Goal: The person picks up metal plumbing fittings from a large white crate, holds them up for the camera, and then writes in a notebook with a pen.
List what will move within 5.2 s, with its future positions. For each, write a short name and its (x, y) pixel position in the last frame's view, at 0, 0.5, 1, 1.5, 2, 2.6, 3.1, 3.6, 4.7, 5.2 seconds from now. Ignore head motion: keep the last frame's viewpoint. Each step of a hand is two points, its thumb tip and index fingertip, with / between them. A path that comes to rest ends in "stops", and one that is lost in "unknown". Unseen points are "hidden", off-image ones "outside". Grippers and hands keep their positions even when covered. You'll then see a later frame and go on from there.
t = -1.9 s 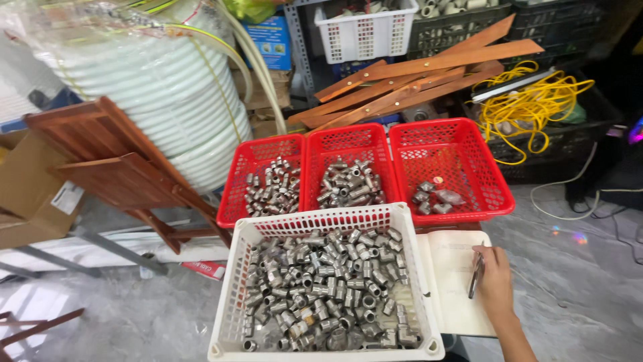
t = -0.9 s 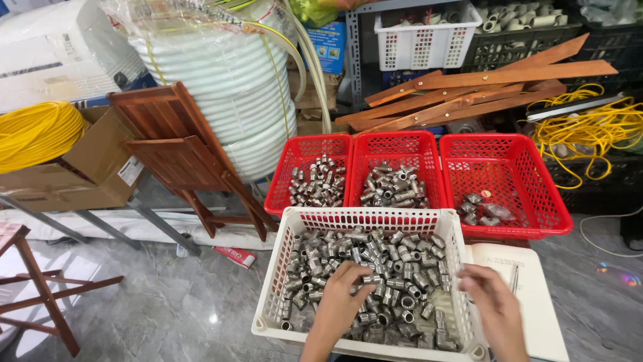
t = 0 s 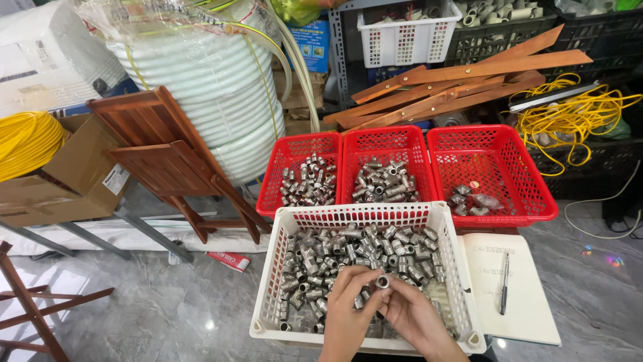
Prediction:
short steel pipe coupling: (383, 283) (390, 280) (392, 285) (392, 285) (392, 293) (392, 292) (399, 297) (406, 299) (345, 223) hidden
left hand: (385, 292)/(385, 275) (387, 292)/(388, 276) (387, 293)/(389, 277) (397, 296)/(390, 278) (392, 294)/(392, 286) (389, 290)/(391, 281) (408, 306)/(404, 289) (410, 308)/(403, 293) (348, 230)/(342, 220) (299, 186)/(294, 185)
right hand: (389, 279)/(384, 279) (400, 293)/(398, 270) (398, 299)/(397, 276) (407, 295)/(398, 278) (404, 307)/(408, 307) (407, 300)/(403, 302) (412, 296)/(398, 286) (420, 308)/(414, 287) (395, 314)/(389, 299) unknown

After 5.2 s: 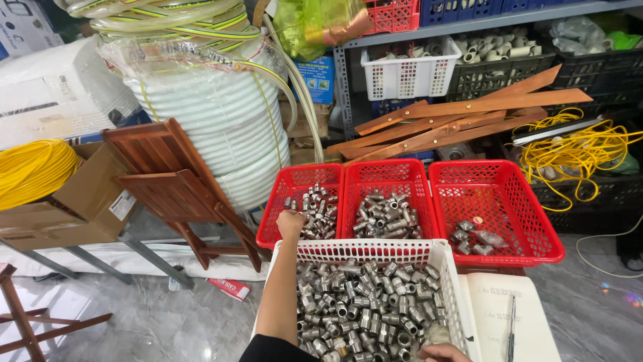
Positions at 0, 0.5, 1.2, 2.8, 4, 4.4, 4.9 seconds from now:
black and silver pen: (511, 329) (511, 329) (562, 329) (592, 305) (521, 333) (517, 325) (517, 325)
left hand: (302, 215)/(298, 214) (333, 225)/(333, 219) outside outside outside (348, 294)/(336, 282) (347, 293)/(348, 282)

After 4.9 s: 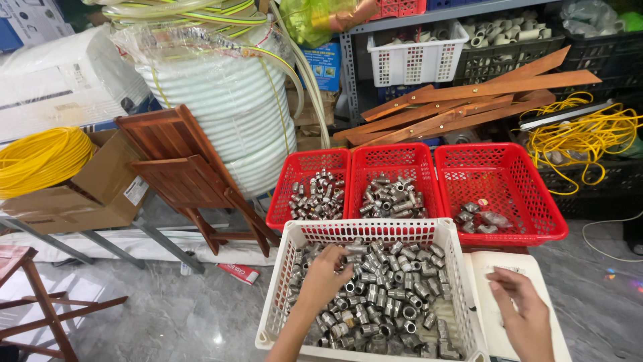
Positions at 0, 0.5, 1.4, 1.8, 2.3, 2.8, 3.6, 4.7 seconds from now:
steel tee fitting: (342, 263) (410, 303) (421, 318) (417, 312) (415, 315) (413, 308) (412, 312) (420, 325)
left hand: (349, 270)/(350, 259) (403, 315)/(398, 292) (422, 330)/(419, 313) (411, 323)/(406, 302) (406, 322)/(403, 300) (403, 321)/(399, 302) (403, 321)/(399, 310) (425, 333)/(419, 310)
right hand: (496, 290)/(498, 274) (427, 309)/(418, 295) (427, 328)/(406, 299) (434, 318)/(422, 297) (428, 336)/(427, 307) (433, 324)/(431, 305) (432, 320)/(425, 305) (419, 318)/(408, 314)

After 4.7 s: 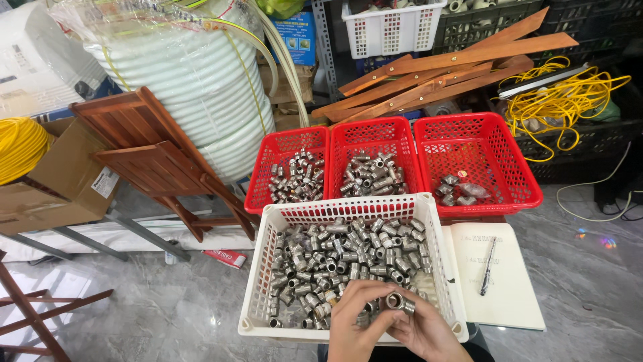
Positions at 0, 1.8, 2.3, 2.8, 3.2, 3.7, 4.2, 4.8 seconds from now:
black and silver pen: (487, 266) (487, 266) (487, 266) (487, 266) (539, 262) (569, 267) (559, 265) (535, 272)
steel tee fitting: (399, 302) (396, 214) (374, 169) hidden hidden hidden hidden hidden
right hand: (399, 294)/(389, 290) (412, 215)/(406, 214) (371, 175)/(374, 181) (491, 230)/(496, 226) (512, 257)/(505, 251) (525, 263)/(541, 277) (523, 267)/(538, 280) (523, 265)/(526, 263)

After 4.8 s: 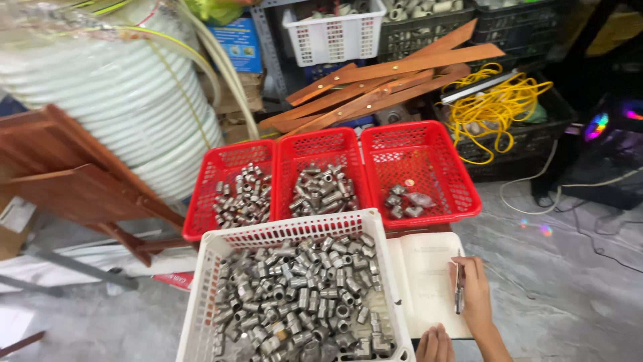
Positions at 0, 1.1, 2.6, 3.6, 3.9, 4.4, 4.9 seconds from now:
black and silver pen: (459, 285) (424, 291) stops
plastic-wrapped steel tee fitting: hidden (276, 255) (323, 317) (317, 325) (320, 324) (328, 316) (327, 318)
left hand: (437, 329)/(439, 331) (271, 266)/(269, 261) (311, 344)/(303, 332) (312, 337)/(305, 315) (317, 333)/(320, 316) (311, 335)/(310, 315) (310, 340)/(308, 318)
right hand: (458, 270)/(460, 267) (447, 273)/(446, 261) (347, 304)/(333, 288) (328, 346)/(329, 319) (315, 350)/(321, 324) (352, 320)/(344, 300) (354, 328)/(347, 303)

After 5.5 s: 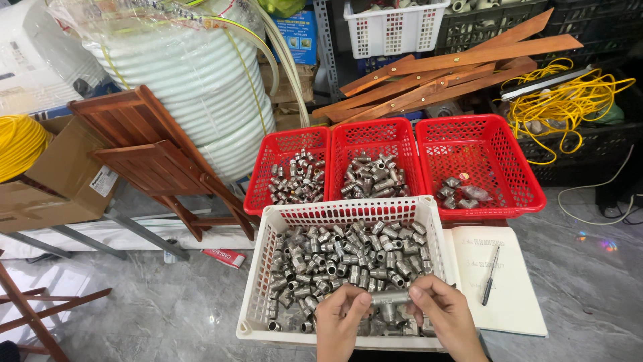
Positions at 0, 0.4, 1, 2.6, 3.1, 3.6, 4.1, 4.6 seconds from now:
black and silver pen: (490, 276) (490, 276) (490, 276) (490, 276) (490, 276) (490, 276) (576, 259) (563, 266)
plastic-wrapped steel tee fitting: (390, 300) (387, 301) (389, 302) (388, 177) (375, 169) hidden hidden hidden
left hand: (370, 297)/(373, 304) (365, 290)/(368, 315) (366, 286)/(370, 324) (389, 327)/(391, 316) unknown
right hand: (416, 293)/(413, 303) (412, 286)/(421, 314) (409, 281)/(419, 314) (396, 180)/(395, 172) (381, 169)/(380, 164) (490, 262)/(492, 254) (539, 262)/(523, 249) (515, 265)/(527, 281)

